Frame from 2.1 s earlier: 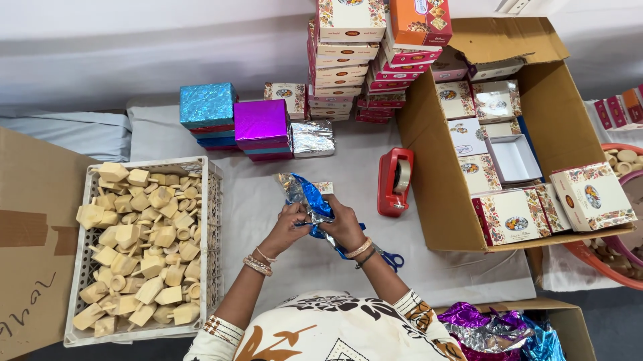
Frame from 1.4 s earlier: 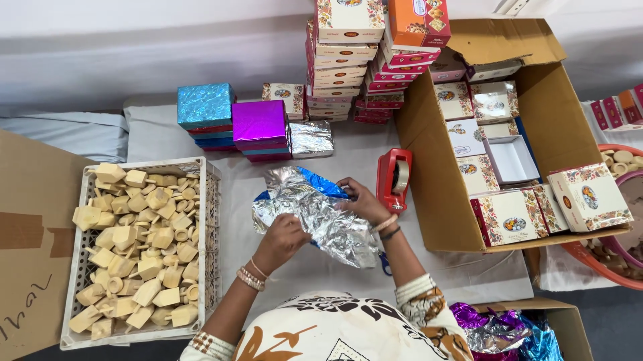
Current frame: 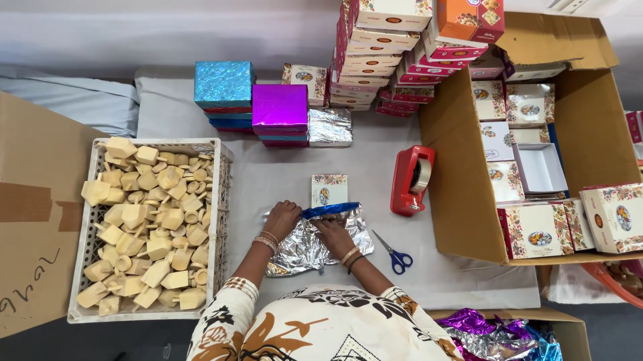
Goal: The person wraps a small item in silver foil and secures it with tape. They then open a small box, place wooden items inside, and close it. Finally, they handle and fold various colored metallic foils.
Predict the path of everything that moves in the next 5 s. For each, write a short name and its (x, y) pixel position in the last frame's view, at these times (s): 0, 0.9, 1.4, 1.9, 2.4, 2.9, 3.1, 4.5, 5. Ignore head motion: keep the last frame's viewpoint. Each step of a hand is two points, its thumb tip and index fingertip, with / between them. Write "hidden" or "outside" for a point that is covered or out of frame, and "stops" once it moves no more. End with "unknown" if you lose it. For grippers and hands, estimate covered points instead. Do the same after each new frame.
left hand: (300, 217)/(298, 215) (283, 219)/(287, 214) (286, 214)/(286, 211) (284, 210)/(284, 210) (288, 216)/(289, 213) (294, 210)/(292, 210) (291, 209)/(295, 206) (283, 209)/(286, 205) (296, 215)/(294, 207)
right hand: (318, 233)/(312, 220) (309, 231)/(300, 215) (303, 230)/(298, 214) (304, 231)/(297, 215) (304, 232)/(299, 210) (305, 233)/(299, 211) (306, 233)/(300, 211) (307, 229)/(296, 213) (309, 231)/(295, 216)

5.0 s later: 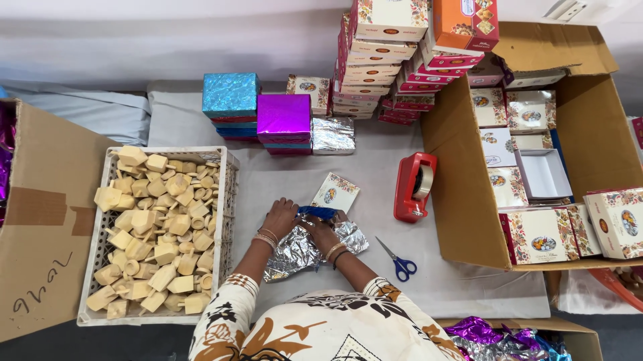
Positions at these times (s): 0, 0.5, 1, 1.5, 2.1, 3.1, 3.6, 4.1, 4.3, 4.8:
blue and silver foil sheet: (312, 243) (311, 242) (309, 242) (309, 241) (304, 240) (298, 234) (294, 224) (300, 220) stops
left hand: (297, 219)/(295, 211) (288, 212)/(289, 207) (285, 214)/(288, 212) (277, 209)/(283, 201) (300, 247)/(301, 228) (300, 253)/(300, 230) (252, 227)/(256, 214) (255, 233)/(251, 220) (254, 230)/(263, 219) (258, 230)/(266, 225)
right hand: (311, 234)/(297, 220) (309, 235)/(297, 219) (307, 234)/(295, 219) (308, 232)/(296, 219) (303, 218)/(293, 211) (289, 196)/(291, 196) (309, 231)/(303, 206) (281, 224)/(278, 217) (273, 231)/(274, 224) (274, 234)/(272, 225)

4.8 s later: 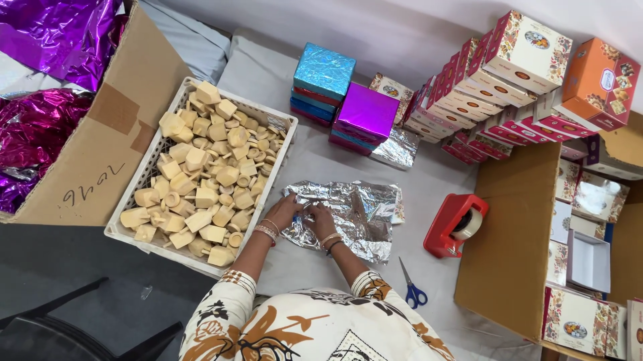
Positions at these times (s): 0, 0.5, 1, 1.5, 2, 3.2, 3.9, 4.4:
left hand: (293, 214)/(301, 211) (290, 208)/(292, 203) (288, 220)/(289, 211) (295, 219)/(298, 217) (295, 213)/(293, 209) (285, 223)/(279, 216) (292, 220)/(290, 213) (292, 220)/(287, 213)
right hand: (304, 222)/(306, 213) (302, 223)/(303, 212) (299, 218)/(302, 214) (299, 221)/(302, 213) (300, 222)/(302, 215) (294, 233)/(302, 217) (303, 188)/(303, 180) (309, 179)/(313, 179)

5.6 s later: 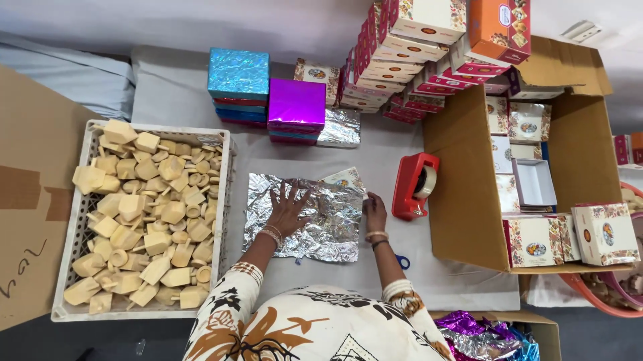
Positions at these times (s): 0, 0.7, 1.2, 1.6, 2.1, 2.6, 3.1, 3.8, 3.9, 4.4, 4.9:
blue and silver foil sheet: (304, 218) (303, 218) (311, 211) (313, 204) (333, 196) (327, 198) (328, 196) (322, 197) (323, 197) (322, 197) (313, 203)
small cream floral box: (346, 182) (350, 182) (412, 182) (355, 194) (332, 180) (336, 189) (338, 189) (342, 198) (343, 199) (339, 201) (333, 201)
left hand: (310, 220)/(309, 191) (311, 221)/(311, 190) (313, 191)/(315, 167) (315, 174)/(315, 166) (298, 177)/(315, 156) (299, 172)/(316, 158) (301, 169)/(308, 151) (336, 215)/(323, 182) stops
right hand: (371, 198)/(370, 192) (358, 193)/(359, 188) (423, 192)/(427, 184) (361, 207)/(371, 193) (339, 207)/(333, 191) (344, 217)/(340, 206) (347, 220)/(339, 207) (372, 197)/(385, 182) (371, 195)/(383, 182) (366, 186)/(371, 185) (336, 199)/(337, 193)

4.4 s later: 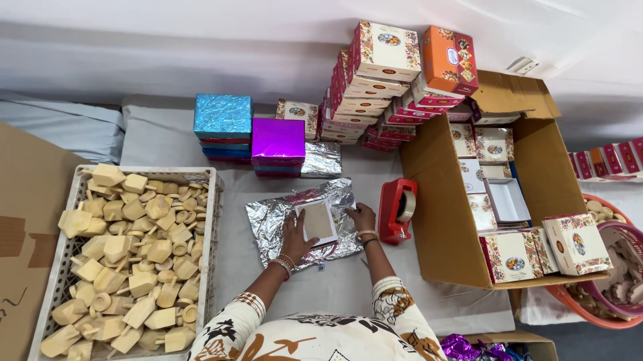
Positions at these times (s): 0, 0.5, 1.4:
blue and silver foil sheet: (303, 223) (294, 229) (294, 236)
left hand: (317, 241)/(302, 209) (316, 243)/(302, 210) (314, 193)/(317, 193)
right hand: (345, 209)/(351, 208) (316, 223)/(317, 218) (318, 243)/(317, 224)

